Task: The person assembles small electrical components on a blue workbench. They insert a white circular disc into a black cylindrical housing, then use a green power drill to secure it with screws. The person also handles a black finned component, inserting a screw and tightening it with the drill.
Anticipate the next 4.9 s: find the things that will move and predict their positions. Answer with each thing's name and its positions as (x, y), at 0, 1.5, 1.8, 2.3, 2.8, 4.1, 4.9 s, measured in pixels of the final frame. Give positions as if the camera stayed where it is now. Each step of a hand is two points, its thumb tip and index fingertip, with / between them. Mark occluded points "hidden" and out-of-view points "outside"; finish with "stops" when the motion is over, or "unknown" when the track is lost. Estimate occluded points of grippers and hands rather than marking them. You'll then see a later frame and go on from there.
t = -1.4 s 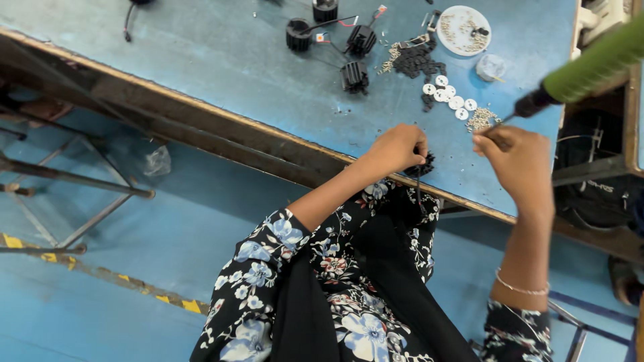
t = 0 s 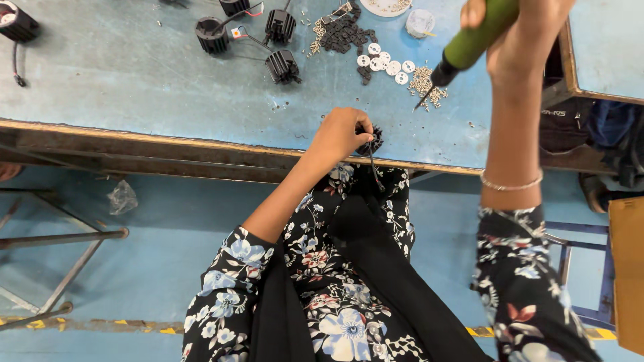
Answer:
green electric screwdriver: hidden (466, 61) (464, 57) (461, 52) (456, 55) (582, 80) (573, 89)
left hand: (371, 138)/(368, 131) (365, 157)/(367, 137) (370, 155)/(369, 133) (369, 154)/(368, 133) (369, 154)/(368, 132) (424, 77)/(423, 75) (454, 57)/(448, 46)

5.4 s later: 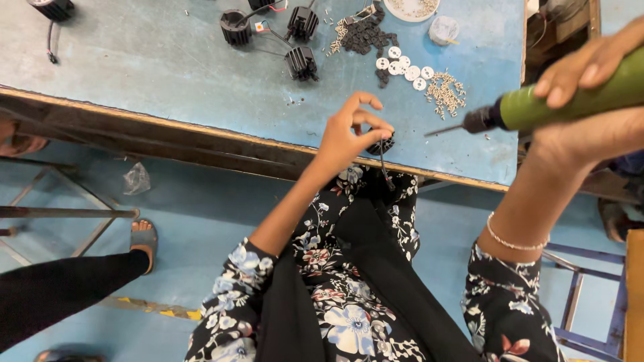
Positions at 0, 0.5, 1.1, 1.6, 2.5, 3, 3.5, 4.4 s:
green electric screwdriver: (563, 99) (530, 70) (514, 67) (471, 60) (479, 59) (465, 60) (464, 62) (471, 61)
left hand: (388, 131)/(378, 107) (386, 135)/(374, 112) (386, 135)/(372, 108) (351, 146)/(372, 116) (377, 154)/(377, 118) stops
right hand: outside/(601, 78) (635, 68)/(531, 76) (596, 57)/(511, 58) (485, 45)/(466, 43) (488, 49)/(463, 47) (466, 50)/(452, 50) (469, 47)/(454, 48) (494, 41)/(464, 44)

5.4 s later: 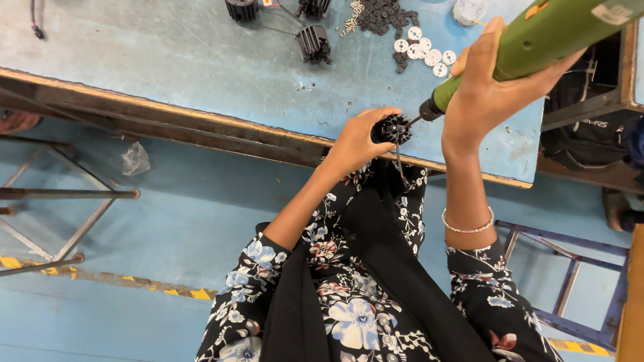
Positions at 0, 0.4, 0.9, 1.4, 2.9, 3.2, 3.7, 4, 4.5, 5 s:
green electric screwdriver: (523, 48) (526, 50) (516, 50) (504, 46) outside stops
black finned housing with cable: (391, 131) (391, 129) (391, 129) (390, 129) (111, 25) (85, 2) stops
black finned housing with LED wire: (241, 8) (241, 8) (241, 8) (241, 8) (241, 8) (241, 8) outside (372, 116) (443, 141) (440, 144)
left hand: (393, 147)/(397, 110) (392, 145)/(396, 109) (392, 146)/(396, 110) (391, 147)/(394, 110) outside/(80, 15) outside outside (374, 108)/(362, 100) (425, 124)/(432, 125) (419, 128)/(422, 122)
right hand: (495, 28)/(585, 23) (500, 28)/(563, 5) (490, 25)/(534, 9) (471, 58)/(489, 30) (521, 120)/(545, 117) (461, 131)/(473, 124) (464, 131)/(475, 126) (400, 155)/(415, 133) (423, 164)/(433, 151) (451, 166)/(444, 163)

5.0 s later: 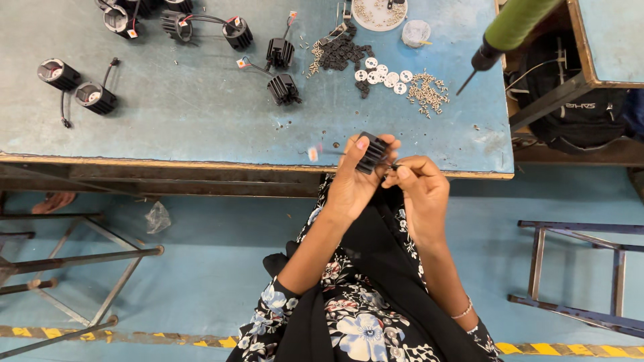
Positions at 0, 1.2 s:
black finned housing with LED wire: (371, 153) (391, 181)
left hand: (363, 143)/(370, 137) (404, 202)/(395, 159)

